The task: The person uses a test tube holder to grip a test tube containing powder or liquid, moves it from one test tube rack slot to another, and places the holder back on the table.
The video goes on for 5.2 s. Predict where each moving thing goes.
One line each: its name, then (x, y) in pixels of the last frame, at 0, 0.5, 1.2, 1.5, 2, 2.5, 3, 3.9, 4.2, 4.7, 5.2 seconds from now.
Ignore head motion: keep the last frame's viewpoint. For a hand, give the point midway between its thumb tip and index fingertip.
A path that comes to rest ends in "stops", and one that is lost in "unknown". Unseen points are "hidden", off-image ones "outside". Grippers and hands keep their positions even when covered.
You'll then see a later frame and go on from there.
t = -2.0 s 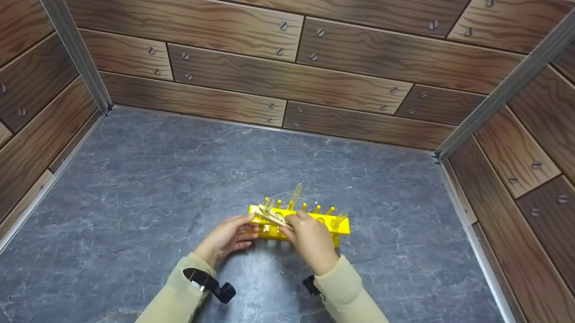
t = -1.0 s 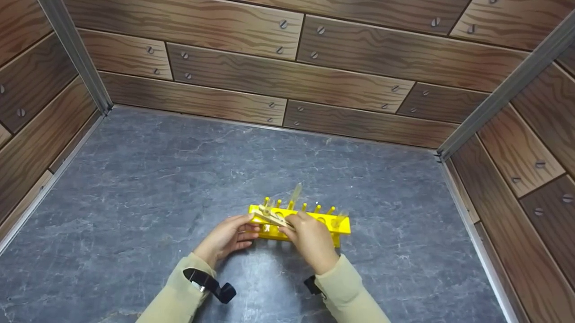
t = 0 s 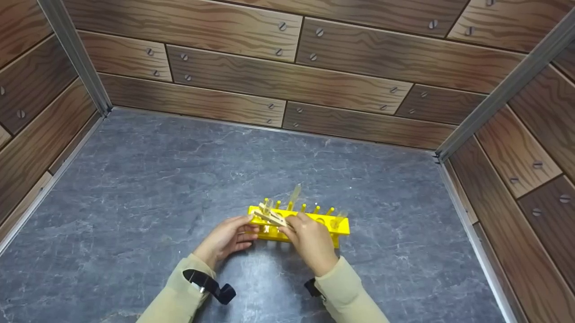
wooden test tube holder: (276, 219) (276, 218) (278, 217) (279, 215) (280, 212) (280, 210) (282, 209) (286, 207) (290, 208) (296, 209) (302, 210)
right hand: (290, 229) (291, 228) (293, 227) (294, 225) (294, 223) (294, 221) (295, 220) (299, 218) (303, 219) (309, 219) (315, 220)

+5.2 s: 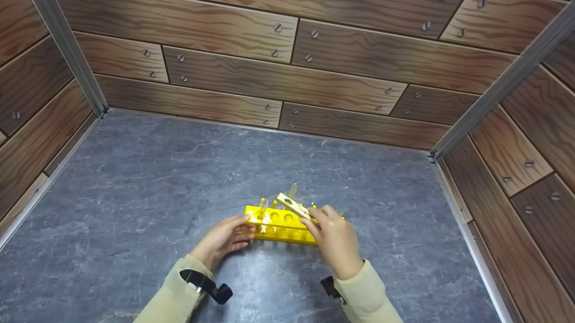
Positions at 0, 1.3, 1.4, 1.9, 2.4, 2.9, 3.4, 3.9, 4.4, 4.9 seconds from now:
wooden test tube holder: (298, 209) (315, 209) (315, 209) (320, 211) (326, 210) (332, 210) (337, 210) (340, 210) (346, 210) (350, 211)
right hand: (311, 219) (328, 221) (328, 222) (333, 222) (339, 222) (344, 222) (350, 222) (351, 221) (357, 222) (362, 223)

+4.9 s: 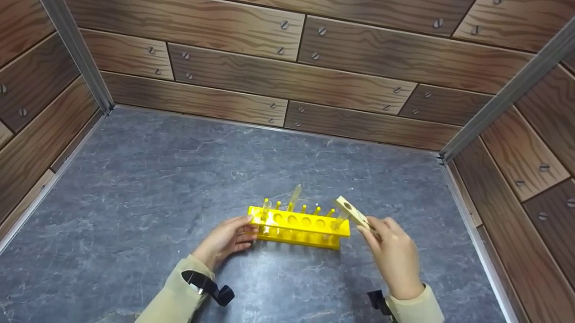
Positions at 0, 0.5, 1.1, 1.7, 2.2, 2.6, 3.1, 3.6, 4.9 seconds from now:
wooden test tube holder: (356, 214) (362, 215) (370, 219) (375, 223) (378, 227) (377, 229) (375, 233) (374, 238) (372, 243)
right hand: (367, 227) (373, 228) (380, 232) (386, 237) (388, 239) (388, 242) (385, 244) (385, 247) (382, 259)

